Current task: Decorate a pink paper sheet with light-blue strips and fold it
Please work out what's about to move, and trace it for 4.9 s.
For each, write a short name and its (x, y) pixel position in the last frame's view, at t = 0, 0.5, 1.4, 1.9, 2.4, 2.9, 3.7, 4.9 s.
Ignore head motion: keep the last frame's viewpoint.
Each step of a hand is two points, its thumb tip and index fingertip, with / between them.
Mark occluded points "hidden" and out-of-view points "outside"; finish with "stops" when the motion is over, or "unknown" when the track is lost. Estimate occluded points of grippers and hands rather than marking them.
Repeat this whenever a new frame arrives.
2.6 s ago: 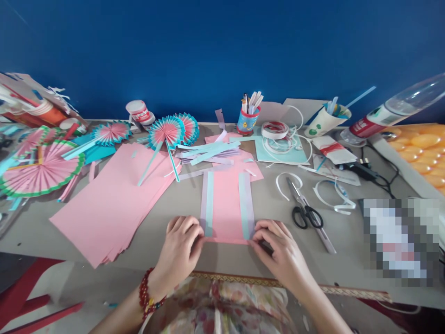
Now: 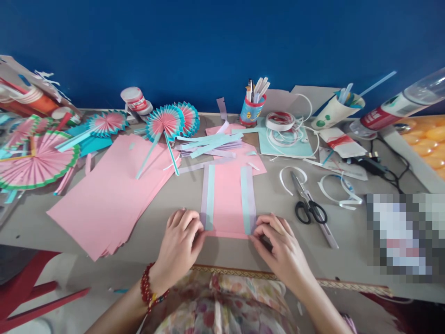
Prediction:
left hand: (201, 229)/(200, 234) (201, 229)/(199, 235) (199, 230)/(202, 229) (198, 230)/(202, 230) (193, 233)/(213, 230) (201, 239)/(227, 236) (222, 275)/(234, 244) (207, 286)/(212, 243)
right hand: (256, 235)/(258, 240) (256, 234)/(258, 240) (256, 234)/(259, 240) (258, 234)/(257, 237) (272, 241)/(247, 235) (265, 237)/(241, 237) (267, 239)/(240, 235) (283, 252)/(256, 239)

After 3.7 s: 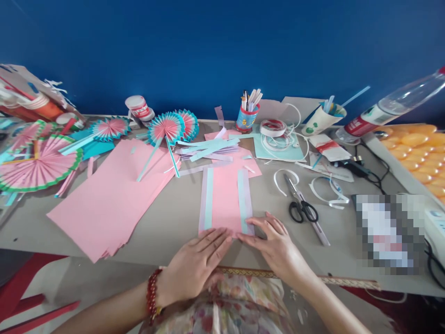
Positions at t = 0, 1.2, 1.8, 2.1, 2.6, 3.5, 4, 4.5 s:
pink paper sheet with light-blue strips: (225, 201) (225, 201) (224, 202) (222, 200) (246, 222) (229, 191) stops
left hand: (221, 272)/(232, 241) (207, 284)/(212, 241) (192, 259)/(203, 236) (188, 251)/(197, 251) (206, 241)/(224, 228) (211, 224)/(209, 228) (211, 216)/(208, 219) (210, 217)/(207, 220)
right hand: (264, 236)/(237, 233) (279, 249)/(253, 237) (243, 240)/(237, 231) (238, 234)/(240, 239) (254, 237)/(252, 233) (245, 227)/(243, 231) (244, 222)/(244, 224) (233, 219)/(237, 223)

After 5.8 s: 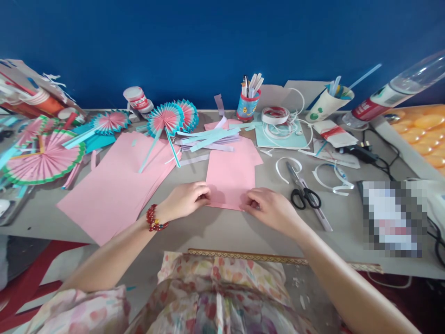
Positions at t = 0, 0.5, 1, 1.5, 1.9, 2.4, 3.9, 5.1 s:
right hand: (245, 204)/(249, 207) (244, 204)/(249, 207) (244, 205)/(249, 207) (243, 205)/(252, 207) (243, 205)/(252, 208) (242, 205)/(251, 208) (246, 205)/(254, 208) (257, 205)/(245, 206)

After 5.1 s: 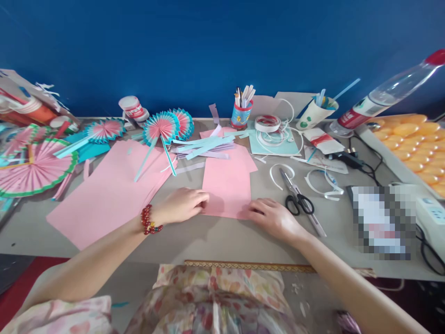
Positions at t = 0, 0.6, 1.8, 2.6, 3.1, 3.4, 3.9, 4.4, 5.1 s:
pink paper sheet with light-blue strips: (227, 187) (227, 186) (227, 188) (227, 187) (225, 189) (223, 187) (229, 182) (220, 192) (220, 194)
left hand: (200, 206)/(203, 209) (215, 230)/(226, 209) (223, 269)/(234, 219) (203, 262)/(211, 219) (187, 230)/(194, 209) (189, 226)/(196, 221) (209, 215)/(228, 205) (219, 215)/(222, 213) (202, 217)/(203, 221)
right hand: (253, 213)/(241, 214) (250, 218)/(234, 217) (258, 215)/(239, 208) (259, 233)/(248, 218) (240, 217)/(233, 213) (234, 217)/(233, 220) (240, 225)/(236, 217) (238, 220)/(235, 224) (242, 219)/(243, 223)

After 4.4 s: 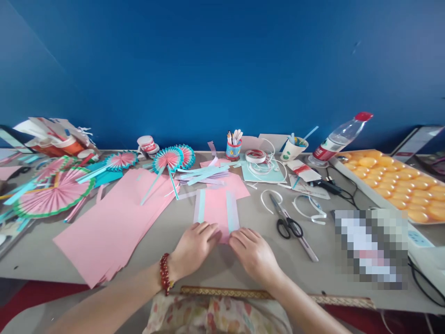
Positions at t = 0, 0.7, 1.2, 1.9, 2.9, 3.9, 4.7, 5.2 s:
left hand: (215, 237)/(218, 235) (200, 239)/(201, 243) (199, 231)/(198, 236) stops
right hand: (233, 241)/(230, 246) (237, 240)/(238, 245) (238, 234)/(240, 238) stops

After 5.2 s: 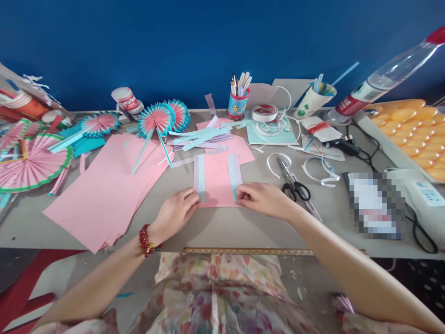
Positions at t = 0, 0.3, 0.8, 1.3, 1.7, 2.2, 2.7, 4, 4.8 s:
left hand: (198, 201)/(198, 206) (198, 201)/(197, 207) (197, 201)/(198, 206) (195, 204)/(212, 201) (195, 212)/(214, 206) (183, 222)/(198, 204) (216, 257)/(222, 211) (197, 246)/(200, 211) (212, 211)/(217, 201)
right hand: (241, 201)/(243, 202) (241, 201)/(243, 202) (241, 201)/(243, 203) (242, 202)/(239, 203) (238, 207)/(225, 207) (239, 207)/(224, 206) (240, 213)/(225, 205) (239, 214)/(233, 204) (222, 222)/(214, 213)

